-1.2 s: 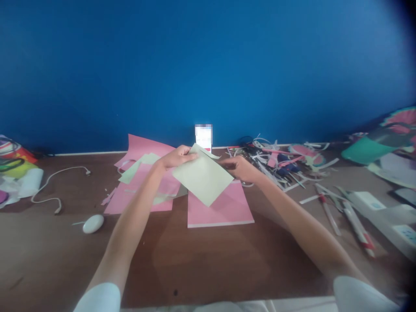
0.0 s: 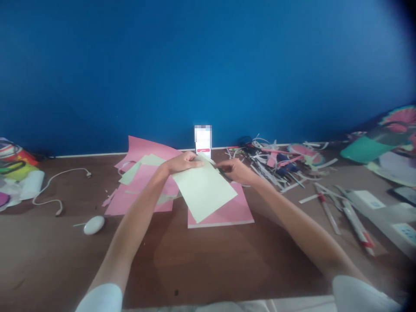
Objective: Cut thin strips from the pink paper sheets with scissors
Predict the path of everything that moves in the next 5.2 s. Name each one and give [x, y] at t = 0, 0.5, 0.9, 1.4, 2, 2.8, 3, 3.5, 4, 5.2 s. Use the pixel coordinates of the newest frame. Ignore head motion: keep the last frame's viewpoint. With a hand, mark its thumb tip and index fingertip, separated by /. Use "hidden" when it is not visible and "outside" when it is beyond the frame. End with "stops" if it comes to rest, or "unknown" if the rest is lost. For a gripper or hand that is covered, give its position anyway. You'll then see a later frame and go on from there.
light green paper sheet: [203, 190] [172, 172] [175, 176] stops
dark-handled scissors: [220, 168] [222, 171] [222, 174] [220, 176] [234, 162] [235, 160] hidden hidden hidden hidden
pink sheet with white taped edges: [229, 210] [229, 210] [229, 210] [229, 210] [229, 210] [229, 210] [229, 210] [221, 208] [224, 218] [219, 195]
light green paper strip: [207, 159] [211, 161] [204, 164] [208, 160] [210, 163] [202, 175] [199, 178] [198, 178] [194, 180] [194, 180]
left hand: [204, 166]/[206, 168] [168, 158]/[166, 156] [192, 151]/[194, 154] [202, 158]/[199, 163] [198, 157]/[198, 160] [191, 167]/[194, 168] [186, 173]/[190, 172] [185, 174]/[186, 175] [200, 174]/[197, 175] [202, 179]/[201, 179]
right hand: [220, 174]/[212, 169] [217, 175]/[213, 170] [217, 179]/[213, 175] [220, 180]/[215, 179] [235, 167]/[236, 160] [241, 166]/[237, 165] [225, 173]/[227, 175] [229, 187]/[229, 185] [225, 179]/[219, 187] [236, 170]/[224, 170]

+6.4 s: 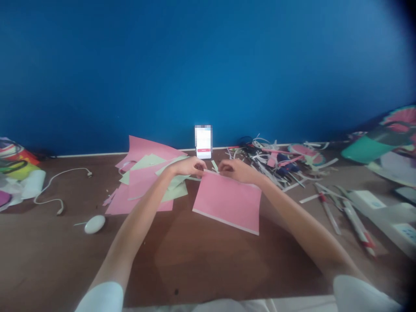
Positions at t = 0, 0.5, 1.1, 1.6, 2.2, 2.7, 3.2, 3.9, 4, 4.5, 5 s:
pink sheet with white taped edges: [229, 201] [232, 191] [238, 192] [238, 193] [238, 192] [238, 192] [235, 191] [233, 185] [233, 184] [233, 186] [231, 191]
white tape backing strip: hidden hidden hidden hidden hidden [235, 173] [236, 172] [257, 153] [270, 150] hidden hidden
left hand: [207, 176]/[206, 175] [210, 177]/[207, 177] [212, 177]/[211, 175] [211, 178]/[208, 165] [211, 177]/[209, 165] [212, 177]/[212, 170] [209, 175]/[209, 171] [203, 174]/[203, 168] [204, 174]/[203, 167] [205, 173]/[204, 167] [205, 170]/[202, 170]
right hand: [222, 173]/[221, 173] [218, 174]/[215, 173] [213, 175]/[210, 178] [213, 175]/[209, 175] [213, 176]/[208, 171] [215, 177]/[209, 167] [220, 173]/[217, 162] [267, 141]/[268, 135] [273, 139]/[273, 134] [300, 137]/[294, 129] [217, 170]/[212, 166]

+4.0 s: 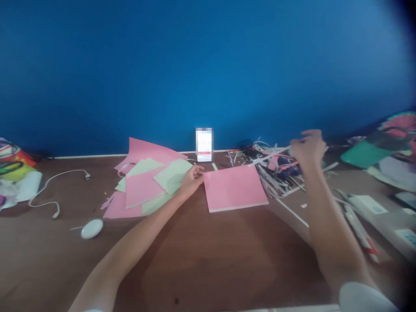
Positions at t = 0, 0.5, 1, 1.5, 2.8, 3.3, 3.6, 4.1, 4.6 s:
pink sheet with white taped edges: [234, 188] [234, 190] [232, 195] stops
left hand: [204, 177]/[204, 170] [206, 176]/[205, 170] [206, 174]/[203, 173] [206, 173]/[207, 171] [209, 175]/[208, 176] [210, 177]/[213, 174] [207, 175]/[209, 175] [204, 172]/[206, 170] [203, 175]/[206, 171]
right hand: [274, 143]/[275, 138] [301, 141]/[295, 133] [218, 174]/[213, 169] [220, 174]/[213, 169] [220, 173]/[212, 172] [223, 172]/[218, 175] [221, 174]/[216, 173] [223, 175]/[222, 176] [230, 173]/[230, 176]

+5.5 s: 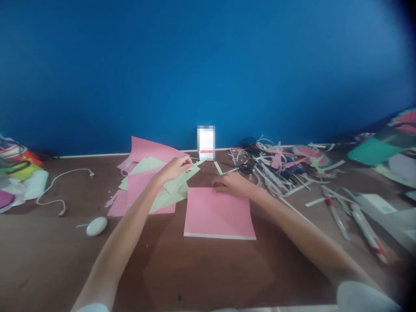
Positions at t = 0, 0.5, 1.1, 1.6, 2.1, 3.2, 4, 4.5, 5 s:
pink sheet with white taped edges: [219, 212] [217, 208] [219, 208] [218, 209] [220, 213] [217, 205] [219, 207] [219, 205] [219, 201]
light green paper strip: [196, 164] [207, 170] [211, 172] [209, 190] [207, 187] [213, 194] [211, 183] [220, 165] [221, 168]
left hand: [193, 164]/[192, 168] [200, 163]/[200, 167] [205, 171]/[203, 174] [207, 188]/[205, 190] [203, 188]/[201, 190] [205, 193]/[203, 196] [211, 182]/[208, 184] [204, 193]/[206, 173] [205, 188]/[201, 180]
right hand: [214, 191]/[216, 188] [215, 186]/[219, 184] [217, 179]/[219, 184] [216, 181]/[212, 181] [216, 187]/[214, 186] [218, 177]/[217, 177] [215, 181]/[217, 182] [231, 166]/[234, 171] [232, 168]/[232, 171]

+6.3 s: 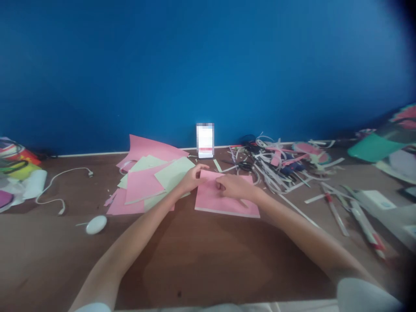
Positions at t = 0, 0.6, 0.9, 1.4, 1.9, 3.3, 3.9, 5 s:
pink sheet with white taped edges: [226, 195] [226, 197] [228, 201] [227, 207] [227, 208] [225, 202] stops
light green paper strip: [233, 196] [227, 187] [227, 178] [223, 180] [210, 175] [218, 176] [224, 178] [221, 182]
left hand: [209, 179]/[209, 167] [208, 176]/[211, 170] [209, 178]/[213, 173] [210, 178]/[205, 182] [211, 179]/[205, 183] [207, 172]/[208, 178] [207, 171]/[210, 174] [205, 174]/[208, 174]
right hand: [219, 195]/[222, 191] [212, 181]/[219, 187] [217, 172]/[225, 178] [213, 173]/[221, 180] [213, 174]/[220, 180] [223, 180]/[230, 182] [226, 181]/[230, 185] [225, 184]/[230, 186]

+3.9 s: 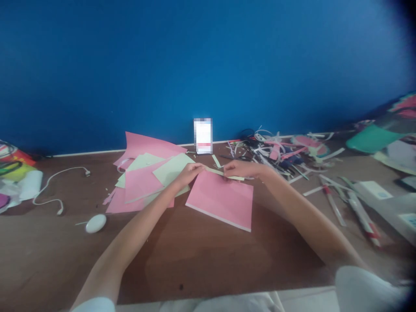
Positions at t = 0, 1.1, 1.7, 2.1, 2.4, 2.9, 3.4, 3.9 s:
left hand: [205, 167]/[209, 169] [204, 170]/[206, 170] [203, 171]/[207, 172] [202, 174]/[205, 176] [200, 174]/[204, 175] [201, 179]/[206, 175] [202, 181]/[205, 177] [206, 184]/[212, 179]
right hand: [225, 176]/[229, 181] [224, 179]/[229, 181] [224, 180]/[227, 182] [226, 182]/[231, 183] [227, 183]/[232, 184] stops

